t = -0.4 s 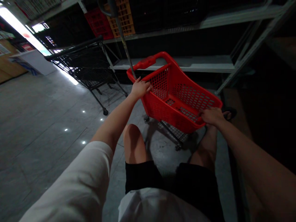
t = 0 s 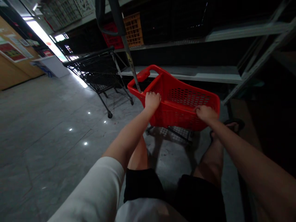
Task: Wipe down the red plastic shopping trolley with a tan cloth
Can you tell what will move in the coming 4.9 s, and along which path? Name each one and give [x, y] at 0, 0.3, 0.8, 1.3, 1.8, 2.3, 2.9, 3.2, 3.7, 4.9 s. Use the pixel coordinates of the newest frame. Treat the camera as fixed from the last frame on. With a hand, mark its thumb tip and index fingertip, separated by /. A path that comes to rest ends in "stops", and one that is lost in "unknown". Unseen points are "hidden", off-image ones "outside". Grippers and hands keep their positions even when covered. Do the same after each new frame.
red plastic shopping trolley: [177, 102] [176, 102] [175, 108] [173, 106] [173, 113] [178, 113] [182, 111] [180, 108] [180, 110] [191, 107]
tan cloth: [155, 103] [156, 109] [160, 127] [164, 108] [206, 114] [170, 99] [175, 102] [191, 104] [181, 106] [181, 110]
left hand: [160, 96]/[157, 97] [170, 101]/[167, 101] [152, 131]/[156, 130] [152, 108]/[154, 107] [195, 115]/[196, 112] [161, 104]/[167, 99] [165, 102]/[172, 98] [203, 114]/[211, 105] [170, 109]/[178, 101] [177, 114]/[177, 109]
right hand: [198, 110]/[195, 112] [184, 105]/[187, 107] [201, 109]/[196, 112] [187, 115]/[183, 110] [209, 123]/[205, 120] [208, 115]/[207, 121] [211, 111]/[214, 117] [212, 113]/[213, 117] [203, 115]/[204, 117] [233, 109]/[234, 115]

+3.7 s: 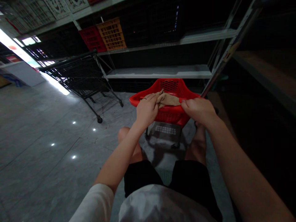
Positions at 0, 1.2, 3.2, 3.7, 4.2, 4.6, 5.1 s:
red plastic shopping trolley: [166, 104] [175, 100] hidden [172, 99] [169, 95] [162, 99] [164, 99]
tan cloth: [166, 99] [166, 103] [184, 115] [154, 107] [142, 103] [137, 108] [146, 95]
left hand: [156, 103]/[162, 95] [163, 106]/[162, 103] [176, 120]/[183, 113] [155, 116]/[151, 106] [143, 107]/[137, 100] [139, 108]/[135, 100] [148, 104]/[148, 93]
right hand: [184, 105]/[185, 107] [204, 97]/[207, 102] unknown

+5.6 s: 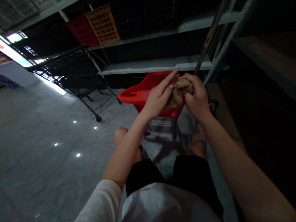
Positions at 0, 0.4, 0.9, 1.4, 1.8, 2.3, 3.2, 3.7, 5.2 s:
red plastic shopping trolley: [155, 94] [157, 89] [157, 96] [160, 99] [162, 98] [157, 98] [154, 94] [146, 95] [154, 96]
tan cloth: [180, 91] [180, 96] [178, 103] [172, 119] [168, 119] [168, 113] [159, 117] [161, 107] [153, 118]
left hand: [171, 83]/[175, 69] [165, 94]/[162, 99] [149, 101]/[149, 108] [137, 103]/[140, 114] [152, 115]/[142, 126] [145, 114]/[147, 118] [133, 114]/[140, 111] [123, 115]/[127, 116] [142, 106]/[139, 106]
right hand: [182, 85]/[177, 76] [168, 104]/[171, 93] [181, 103]/[177, 98] [168, 120]/[168, 114] [164, 118]/[163, 112] [162, 114]/[161, 108] [157, 119]/[155, 116] [159, 107]/[158, 103] [154, 120]/[154, 114]

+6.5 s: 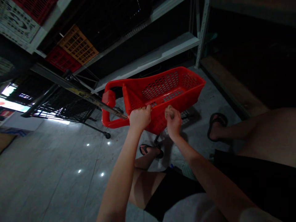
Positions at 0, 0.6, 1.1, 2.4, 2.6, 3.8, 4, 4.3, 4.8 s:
tan cloth: [170, 112] [191, 100] [178, 114] [165, 120] [159, 126] [194, 94] [190, 95] [162, 122] [192, 90]
left hand: [149, 111]/[148, 110] [149, 111]/[146, 112] [148, 112]/[144, 113] [150, 111]/[147, 111] [150, 111]/[146, 111] [168, 99]/[164, 96] [175, 93]/[185, 84] [170, 94]/[185, 85] [171, 100]/[190, 87]
right hand: [168, 114]/[168, 110] [188, 103]/[195, 94] [179, 116]/[182, 109] [162, 124]/[162, 118] [158, 128]/[158, 123] [191, 97]/[195, 90] [189, 100]/[191, 92] [162, 123]/[162, 118] [192, 92]/[194, 88]

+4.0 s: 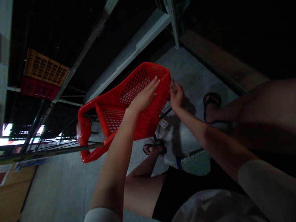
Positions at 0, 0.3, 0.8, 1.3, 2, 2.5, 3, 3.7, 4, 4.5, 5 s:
red plastic shopping trolley: [129, 108] [130, 107] [130, 108] [126, 114] [128, 111] [129, 111] [130, 112] [127, 112] [128, 111] [127, 110] [127, 113]
tan cloth: [173, 86] [152, 124] [174, 80] [156, 123] [156, 131] [160, 129] [180, 89] [167, 107] [175, 90] [156, 143] [160, 119]
left hand: [152, 94]/[160, 80] [148, 96]/[160, 81] [150, 102]/[163, 84] [152, 96]/[160, 80] [156, 93]/[161, 81] [159, 94]/[165, 82] [161, 96]/[167, 82] [155, 95]/[161, 82] [156, 95]/[162, 81] [154, 93]/[159, 81] [160, 94]/[165, 82]
right hand: [172, 92]/[173, 83] [152, 124]/[150, 120] [174, 83]/[175, 77] [155, 124]/[154, 121] [154, 135]/[154, 132] [158, 129]/[159, 124] [177, 92]/[178, 87] [168, 108]/[166, 105] [175, 91]/[174, 88] [153, 144]/[154, 143] [159, 120]/[160, 118]

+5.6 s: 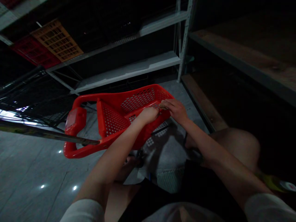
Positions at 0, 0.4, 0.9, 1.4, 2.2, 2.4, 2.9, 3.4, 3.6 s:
red plastic shopping trolley: [125, 117] [132, 114] [126, 109] [121, 111] [127, 112] [128, 112] [133, 109] [134, 111] [131, 108]
tan cloth: [163, 106] [181, 113] [161, 129] [161, 125] [150, 143] [163, 136] [164, 136] [161, 109] [162, 119]
left hand: [159, 112]/[157, 112] [167, 121]/[162, 118] [155, 133]/[153, 127] [154, 135]/[148, 133] [127, 145]/[134, 138] [129, 146]/[136, 140] [160, 145]/[155, 145] [160, 151]/[154, 152] [159, 147]/[155, 148]
right hand: [167, 107]/[161, 104] [186, 116]/[177, 112] [167, 131]/[157, 129] [162, 126]/[156, 124] [154, 142]/[147, 141] [166, 137]/[158, 136] [168, 132]/[160, 133] [164, 111]/[159, 108] [167, 126]/[159, 121]

